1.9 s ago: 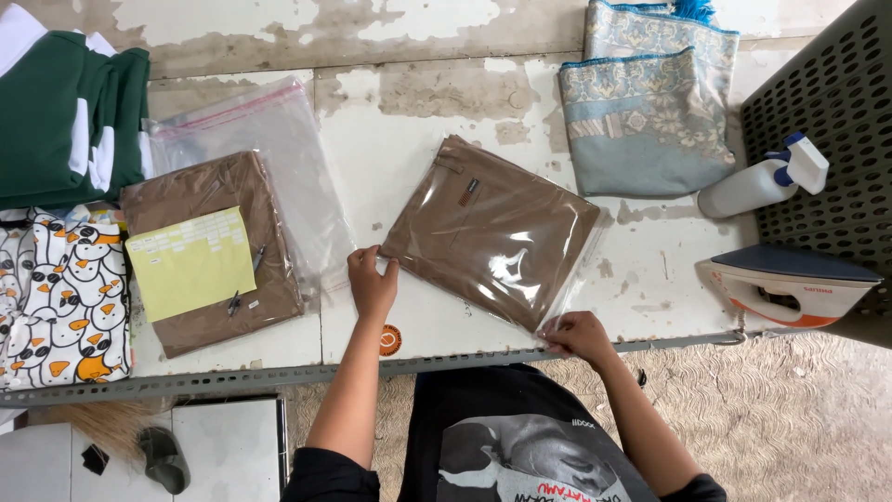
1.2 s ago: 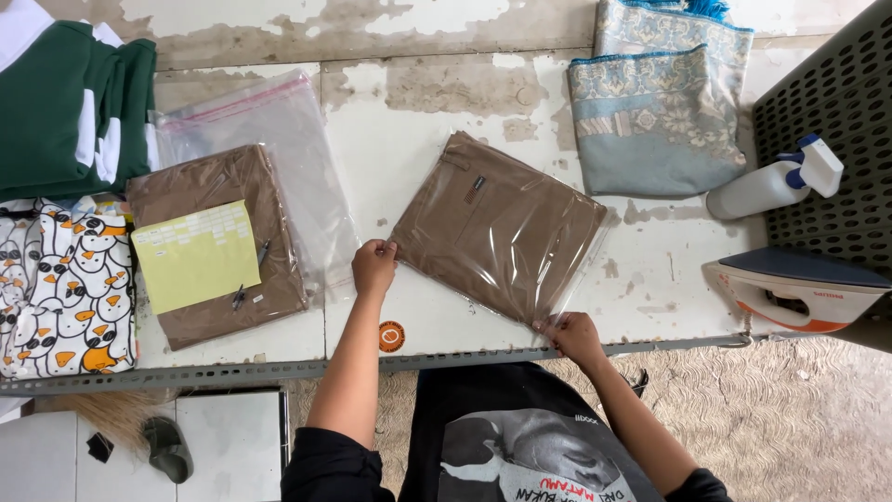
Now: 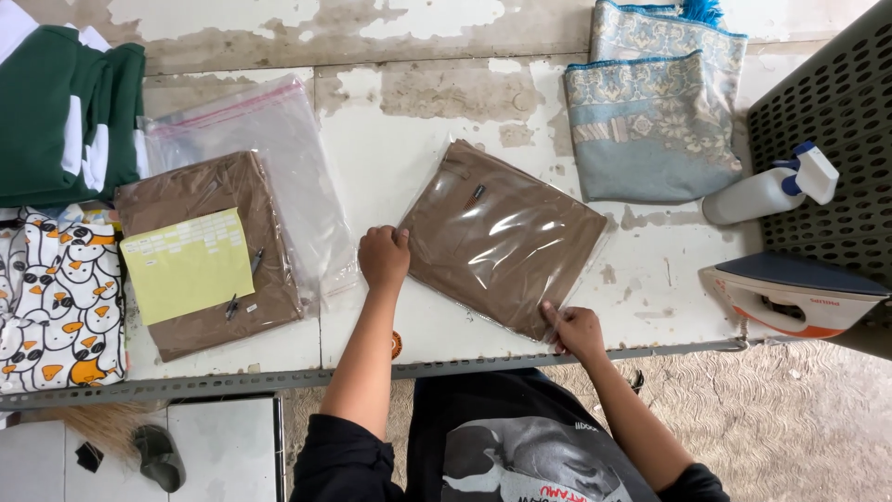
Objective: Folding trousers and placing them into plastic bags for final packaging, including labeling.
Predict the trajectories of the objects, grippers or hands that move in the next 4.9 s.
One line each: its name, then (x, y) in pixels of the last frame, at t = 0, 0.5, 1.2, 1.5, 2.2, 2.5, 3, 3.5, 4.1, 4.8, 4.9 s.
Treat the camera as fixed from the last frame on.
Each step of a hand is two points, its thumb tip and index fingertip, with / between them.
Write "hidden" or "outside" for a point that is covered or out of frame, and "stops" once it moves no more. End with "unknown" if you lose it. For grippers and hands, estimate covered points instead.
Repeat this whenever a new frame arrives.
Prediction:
brown trousers in clear plastic bag: (502, 238) (505, 241) (497, 239) (498, 243) (493, 241) (489, 245) (487, 262) (480, 261) (477, 258) (491, 279) (493, 275)
left hand: (402, 232)/(393, 236) (402, 233)/(396, 237) (407, 258)/(409, 280) (405, 260)/(405, 271) (546, 361)/(562, 326) (532, 359)/(550, 339) (463, 356)/(469, 347) (419, 359)/(416, 346) (429, 363)/(418, 341) (429, 364)/(424, 369) (434, 361)/(431, 368)
right hand: (544, 306)/(552, 333) (543, 322)/(553, 336) (534, 343)/(545, 352) (537, 358)/(541, 355) (573, 262)/(587, 233) (566, 261)/(575, 231) (543, 351)/(553, 304) (562, 340)/(563, 325) (566, 336)/(564, 318) (604, 337)/(602, 338) (604, 334)/(602, 334)

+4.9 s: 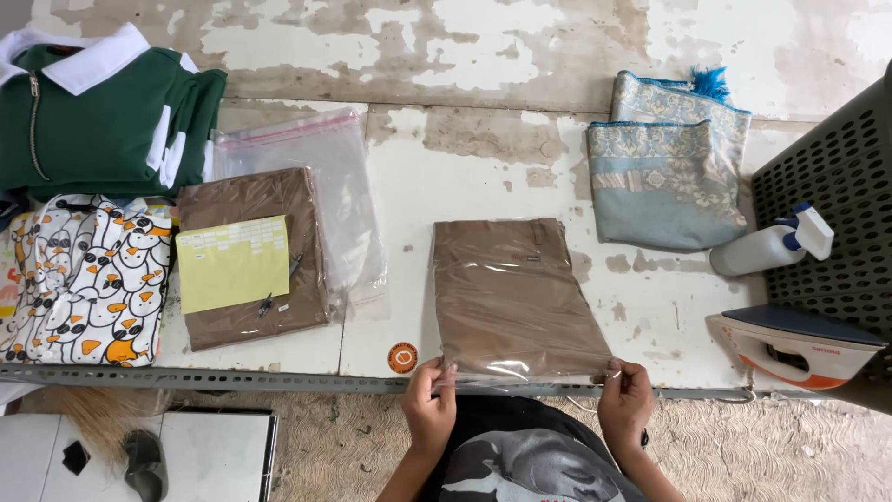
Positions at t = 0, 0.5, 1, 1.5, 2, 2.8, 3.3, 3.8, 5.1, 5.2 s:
brown trousers in clear plastic bag: (513, 297) (504, 279) (505, 276) (511, 274) (539, 214) (496, 259) stops
left hand: (452, 371)/(449, 378) (446, 353)/(441, 350) (448, 356)/(438, 325) (463, 351)/(455, 335) (511, 370)/(506, 344) (470, 358)/(474, 333) (453, 367)/(448, 373) (457, 380)/(455, 379) (447, 369)/(454, 374) (449, 365)/(455, 371)
right hand: (614, 365)/(612, 365) (572, 364)/(585, 339) (568, 349)/(569, 345) (565, 327)/(565, 329) (578, 296)/(581, 257) (578, 318)/(583, 286) (596, 324)/(596, 322) (459, 375)/(456, 371) stops

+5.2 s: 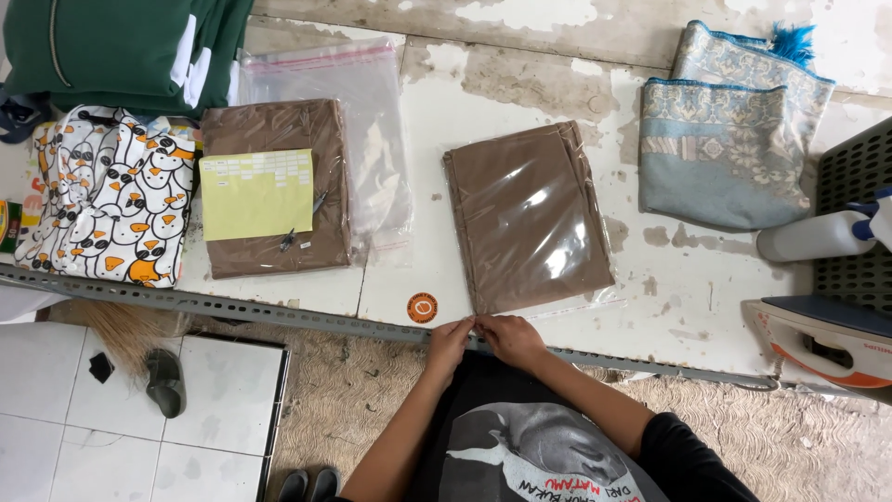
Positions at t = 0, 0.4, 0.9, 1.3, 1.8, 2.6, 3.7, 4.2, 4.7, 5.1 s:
brown trousers in clear plastic bag: (528, 219) (528, 223) (508, 234) stops
left hand: (471, 317)/(475, 324) (475, 321)/(477, 324) (432, 318)/(434, 323) (424, 318)/(428, 333) (475, 343)/(484, 324) (473, 334)/(479, 328) stops
right hand: (485, 333)/(480, 329) (489, 335)/(484, 330) (646, 360)/(651, 366) (800, 414)/(780, 405) (529, 342)/(523, 321) (532, 346)/(530, 328) (556, 329)/(551, 333) (559, 334)/(565, 331) (576, 333)/(570, 335) (568, 322)/(571, 310)

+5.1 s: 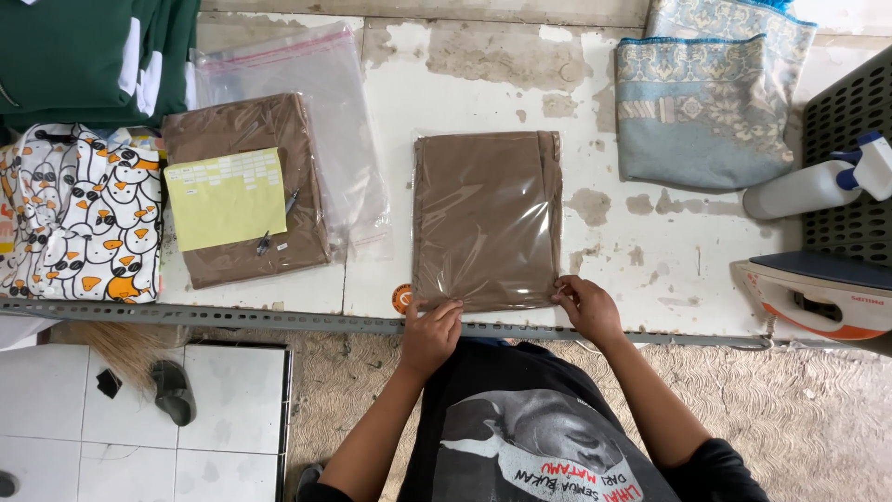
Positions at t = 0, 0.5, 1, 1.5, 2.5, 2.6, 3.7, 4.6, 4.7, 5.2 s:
left hand: (458, 315)/(463, 309) (459, 314)/(463, 309) (464, 320)/(464, 308) (421, 320)/(427, 307) (427, 328)/(431, 323) (426, 328)/(431, 322) (422, 313)/(429, 316) (422, 308)/(417, 308) stops
right hand: (555, 298)/(557, 286) (514, 312)/(519, 293) (467, 311)/(471, 313) (473, 316)/(472, 314) (480, 325)/(477, 325) (478, 324)/(480, 327) (475, 306)/(485, 307) (490, 312)/(511, 304) (507, 321)/(517, 305) (521, 313)/(522, 299)

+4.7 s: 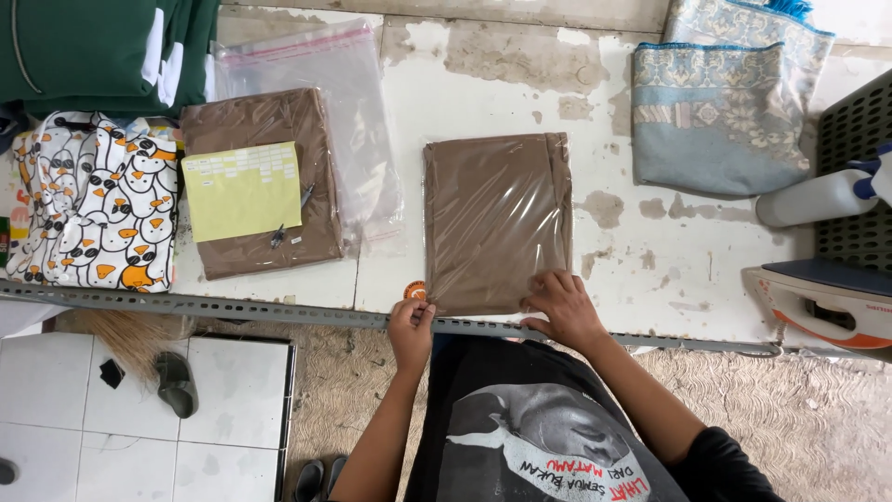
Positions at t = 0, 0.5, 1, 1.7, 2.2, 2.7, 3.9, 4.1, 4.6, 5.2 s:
brown trousers in clear plastic bag: (498, 224) (497, 224) (497, 226) (497, 225) (497, 219) (496, 215) (483, 224) (498, 253) (501, 245) (504, 244)
left hand: (433, 306)/(428, 306) (430, 306)/(427, 308) (430, 307)/(426, 307) (428, 304)/(425, 306) (428, 301)/(425, 304) (427, 292)/(413, 286) (451, 283)/(444, 256) (425, 273)/(355, 234) (465, 282)/(455, 245) (488, 246)/(482, 194)
right hand: (517, 322)/(528, 306) (531, 315)/(532, 300) (558, 300)/(557, 294) (556, 303)/(561, 304) (564, 287)/(564, 274) (579, 254)/(594, 230) (544, 298)/(548, 261) (597, 253)/(594, 246) (514, 277)/(539, 239) (530, 234)/(552, 199)

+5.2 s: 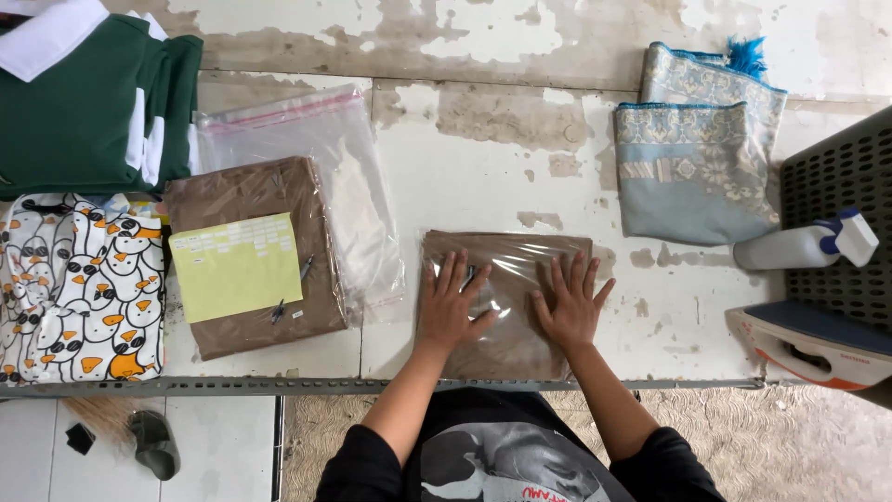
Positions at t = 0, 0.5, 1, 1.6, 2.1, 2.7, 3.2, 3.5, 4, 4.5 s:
yellow label sheet: (237, 268) (237, 268) (237, 268) (237, 268) (237, 268) (322, 292) (394, 318) (432, 315) (465, 332) (496, 332)
black pen: (291, 290) (291, 290) (291, 290) (291, 290) (291, 290) (392, 313) (479, 333) (543, 329) (535, 335) (521, 332)
left hand: (497, 312)/(489, 263) (497, 304)/(487, 254) (498, 302)/(488, 253) (474, 346)/(479, 311) (308, 330)/(308, 320) (348, 332)/(349, 319) (434, 376)/(435, 342) (460, 379)/(472, 345) (459, 365)/(453, 333) (477, 382)/(479, 336)
right hand: (534, 292)/(552, 257) (534, 282)/(546, 247) (535, 282)/(545, 246) (539, 338)/(557, 302) (527, 326)/(550, 300) (412, 344)/(417, 318) (475, 327)/(497, 306) (565, 322)/(554, 307) (525, 317)/(514, 323) (486, 328)/(486, 325)

